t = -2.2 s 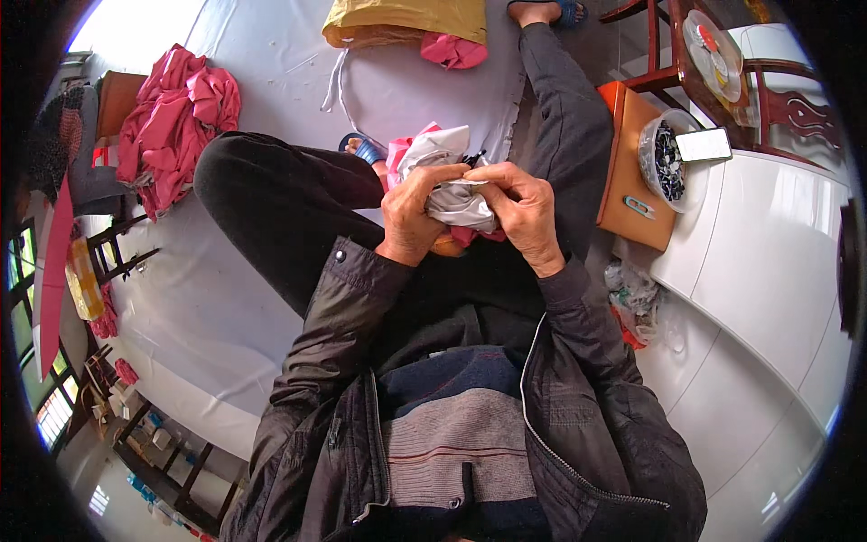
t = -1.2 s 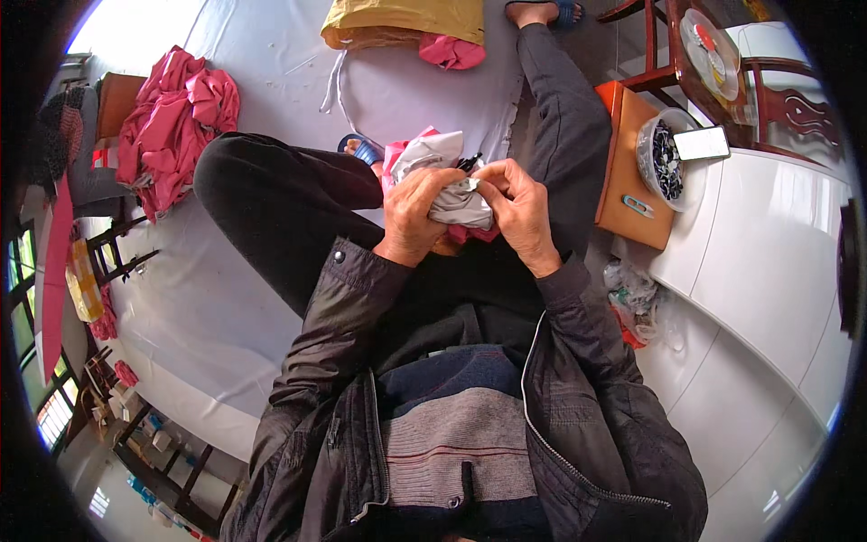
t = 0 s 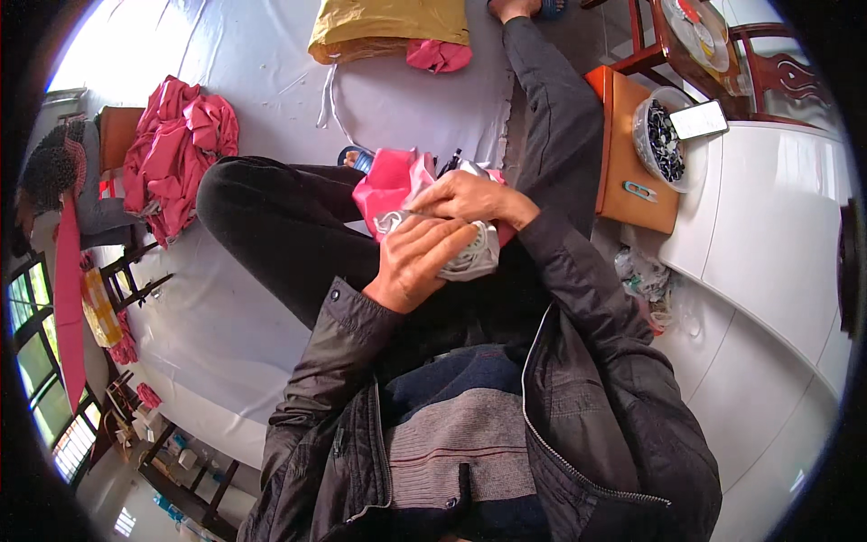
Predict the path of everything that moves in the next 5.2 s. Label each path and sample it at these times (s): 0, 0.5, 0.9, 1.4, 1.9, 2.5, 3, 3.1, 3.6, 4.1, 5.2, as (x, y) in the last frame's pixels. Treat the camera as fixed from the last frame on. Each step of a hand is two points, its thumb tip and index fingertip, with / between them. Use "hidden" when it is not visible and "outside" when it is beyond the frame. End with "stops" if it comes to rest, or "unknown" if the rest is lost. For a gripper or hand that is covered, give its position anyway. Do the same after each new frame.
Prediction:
pink and silver folding umbrella: (431, 211) (435, 221) (427, 224) (437, 231) (440, 230) (421, 192) (437, 183) (439, 182) (448, 176) (442, 176) (446, 195)
left hand: (457, 262)/(470, 228) (451, 275)/(462, 245) (431, 279)/(444, 250) (468, 305)/(489, 278) (508, 328)/(536, 299) (444, 269)/(458, 246) (436, 270)/(433, 262) (435, 274)/(431, 263) (445, 271)/(454, 245) (453, 281)/(464, 259) (431, 307)/(433, 285)
right hand: (422, 204)/(407, 204) (468, 136)/(454, 136) (460, 176)/(467, 185) (449, 160)/(462, 171) (423, 151)/(433, 162) (443, 109)/(433, 114) (492, 100)/(476, 112) (496, 102)/(477, 112) (517, 99)/(498, 106) (516, 93)/(493, 98) (516, 129)/(498, 125)

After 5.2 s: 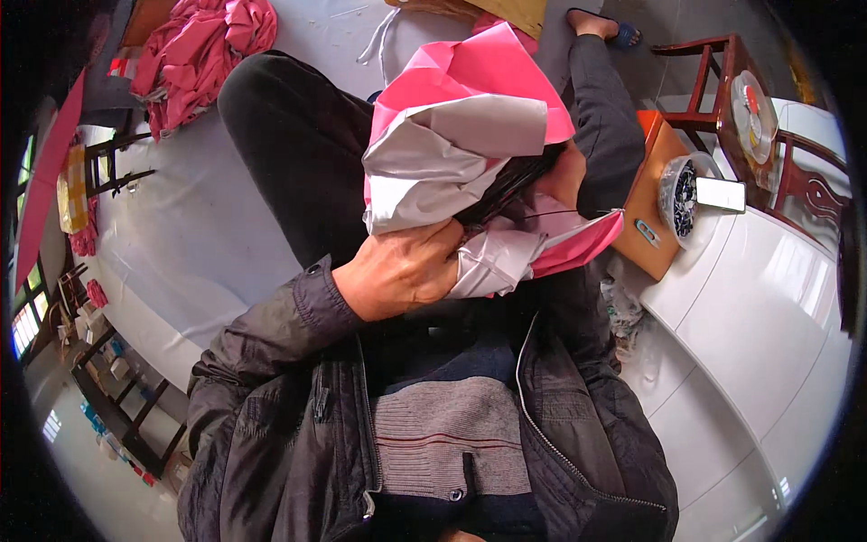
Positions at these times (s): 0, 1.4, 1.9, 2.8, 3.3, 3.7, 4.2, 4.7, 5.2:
pink and silver folding umbrella: (481, 169) (483, 168) (480, 167) (490, 180) (493, 178) (491, 170) (482, 160) (483, 149) (480, 149)
left hand: (440, 274)/(451, 253) (430, 269)/(420, 255) (430, 266)/(418, 254) (439, 287)/(432, 273) (441, 288)/(435, 270) (438, 277)/(431, 263) (425, 257)/(437, 240) (420, 253)/(433, 236) (424, 239)/(421, 224)
right hand: (560, 133)/(545, 123) (540, 129)/(529, 118) (548, 123)/(525, 122) (546, 136)/(538, 129) (532, 136)/(539, 127) (576, 110)/(544, 110) (563, 105)/(536, 109) (550, 110)/(541, 99) (543, 90)/(527, 103)

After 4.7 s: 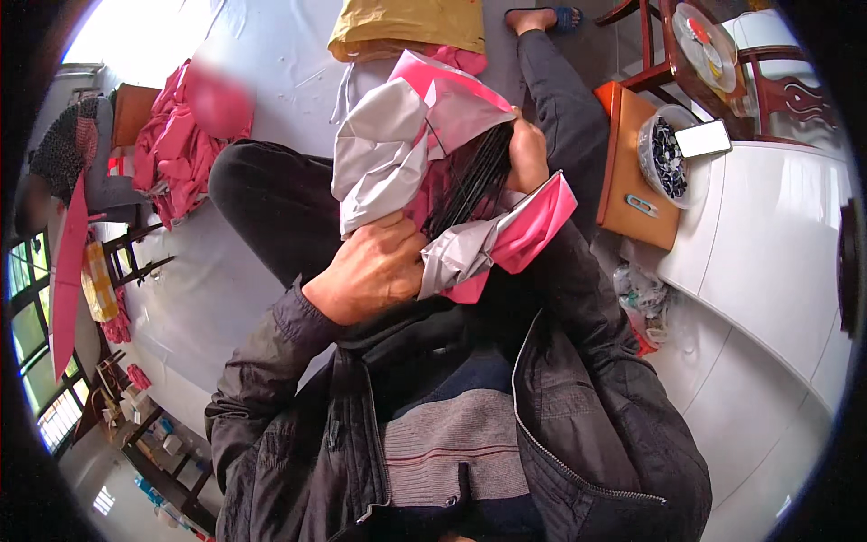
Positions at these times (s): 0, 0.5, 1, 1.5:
left hand: (406, 286)/(411, 268) (413, 272)/(406, 260) (434, 250)/(439, 216) (440, 256)/(447, 199)
right hand: (506, 118)/(496, 110) (491, 102)/(482, 119) (465, 84)/(466, 97) (448, 91)/(452, 109)

